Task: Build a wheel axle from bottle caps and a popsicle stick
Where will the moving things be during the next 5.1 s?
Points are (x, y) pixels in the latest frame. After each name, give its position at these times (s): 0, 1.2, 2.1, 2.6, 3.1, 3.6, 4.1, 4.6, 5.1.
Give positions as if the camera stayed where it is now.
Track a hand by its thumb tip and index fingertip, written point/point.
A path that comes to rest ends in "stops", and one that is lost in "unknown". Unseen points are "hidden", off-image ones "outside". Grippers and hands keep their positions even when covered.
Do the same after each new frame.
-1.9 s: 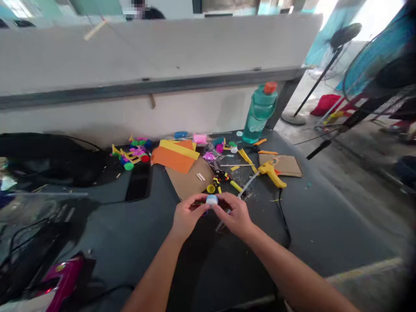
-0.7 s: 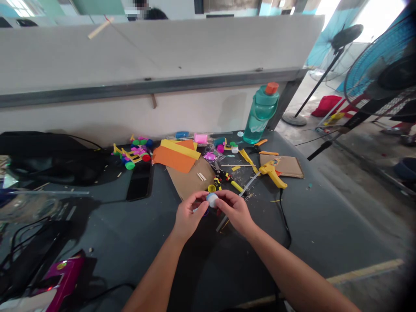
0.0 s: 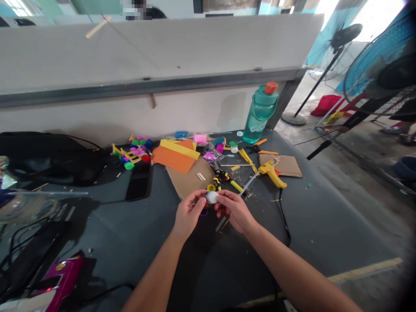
white and pale blue joined bottle caps: (212, 198) (210, 200) (207, 196) (209, 197) (211, 199) (210, 200) (200, 195) (174, 200) (172, 208)
left hand: (205, 198)/(208, 192) (211, 206)/(210, 198) (203, 194)/(208, 194) (205, 196)/(207, 193) (210, 203)/(209, 193) (210, 202)/(210, 194) (197, 193)/(200, 189) (174, 197)/(175, 197) (168, 203)/(166, 196)
right hand: (216, 197)/(215, 198) (213, 204)/(212, 198) (220, 195)/(213, 195) (216, 198)/(212, 196) (213, 204)/(212, 197) (216, 200)/(212, 197) (222, 192)/(217, 190) (223, 191)/(218, 188) (223, 191)/(219, 187)

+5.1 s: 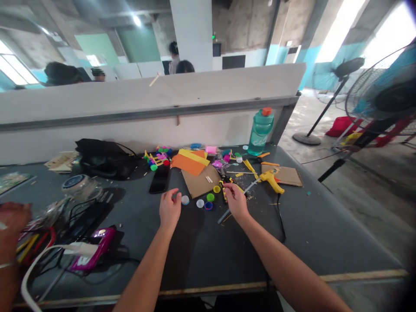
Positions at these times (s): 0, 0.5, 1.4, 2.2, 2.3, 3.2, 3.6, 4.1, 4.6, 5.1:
left hand: (182, 194)/(181, 190) (200, 193)/(204, 189) (198, 192)/(201, 189) (201, 196)/(206, 190) (202, 198)/(207, 191) (209, 198)/(215, 188) (213, 197)/(216, 186) (216, 193)/(219, 184) (209, 192)/(214, 184) (208, 191)/(214, 186)

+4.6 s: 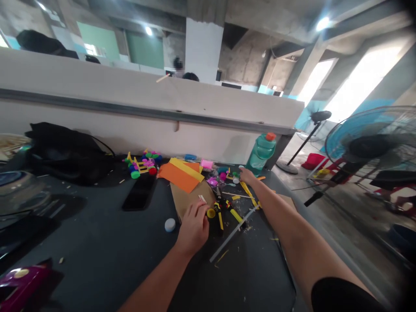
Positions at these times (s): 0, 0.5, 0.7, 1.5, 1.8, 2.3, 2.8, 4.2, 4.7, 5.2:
small white bottle cap: (241, 167) (241, 167) (240, 172) (235, 208) (220, 217) (220, 225) (212, 219) (190, 217) (191, 223) (192, 229)
left hand: (203, 217)/(212, 208) (202, 216)/(210, 210) (203, 215)/(210, 210) (208, 218)/(214, 211) (213, 224)/(214, 213) (220, 228)/(221, 219) (216, 223)/(213, 214) (191, 218)/(192, 216) (197, 230)/(202, 236) (192, 220)/(196, 231)

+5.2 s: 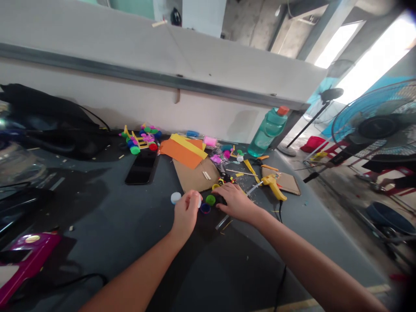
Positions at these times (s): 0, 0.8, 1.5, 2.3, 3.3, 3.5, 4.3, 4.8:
small white bottle cap: (199, 202) (207, 207) (205, 197) (212, 198) (212, 201) (200, 189) (190, 189) (192, 190)
yellow bottle cap: (215, 187) (215, 188) (220, 188) (220, 200) (216, 203) (226, 192) (207, 190) (210, 193)
left hand: (198, 194)/(202, 204) (208, 211)/(213, 207) (207, 197)/(207, 193) (216, 200)/(215, 195) (216, 201)/(218, 197) (203, 188)/(203, 185) (189, 184)/(192, 185) (190, 184)/(193, 185)
right hand: (218, 206)/(213, 194) (217, 195)/(211, 186) (220, 189)/(216, 183) (223, 204)/(218, 195) (220, 207)/(214, 197) (226, 199)/(225, 190) (209, 196)/(204, 188) (207, 204)/(207, 197)

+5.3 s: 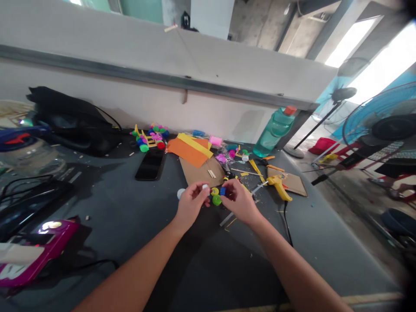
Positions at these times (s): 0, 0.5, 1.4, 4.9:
small white bottle cap: (205, 188) (215, 195) (215, 196) hidden
left hand: (210, 189)/(210, 185) (219, 195)/(220, 193) (219, 197)/(220, 194) unknown
right hand: (221, 197)/(222, 189) (223, 200)/(227, 197) (225, 202)/(220, 192) (239, 142)/(240, 137)

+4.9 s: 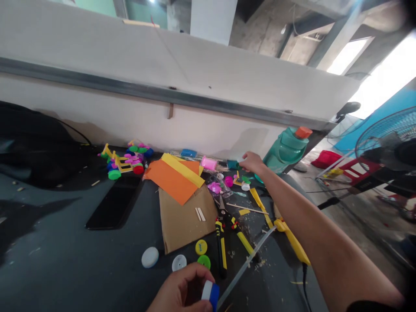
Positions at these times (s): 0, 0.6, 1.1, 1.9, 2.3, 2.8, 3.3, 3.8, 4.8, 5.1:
small white bottle cap: hidden (209, 292) outside outside outside (206, 310) (200, 287) (210, 295) stops
yellow bottle cap: (201, 247) (201, 247) (201, 247) (202, 250) (214, 184) (215, 187) (217, 190) stops
dark blue bottle cap: hidden (216, 297) outside outside outside (216, 308) (208, 290) (219, 299) hidden hidden
dark green bottle cap: hidden hidden (239, 222) hidden hidden hidden (245, 285) (232, 311) (232, 279) (227, 283)
right hand: (239, 166)/(241, 159) (219, 184)/(213, 175) (235, 216)/(227, 215) (203, 255)/(204, 238) (211, 190)/(215, 182) (218, 186)/(219, 186) (251, 267)/(233, 269) outside/(215, 284) (228, 287)/(222, 260) (226, 296)/(217, 264)

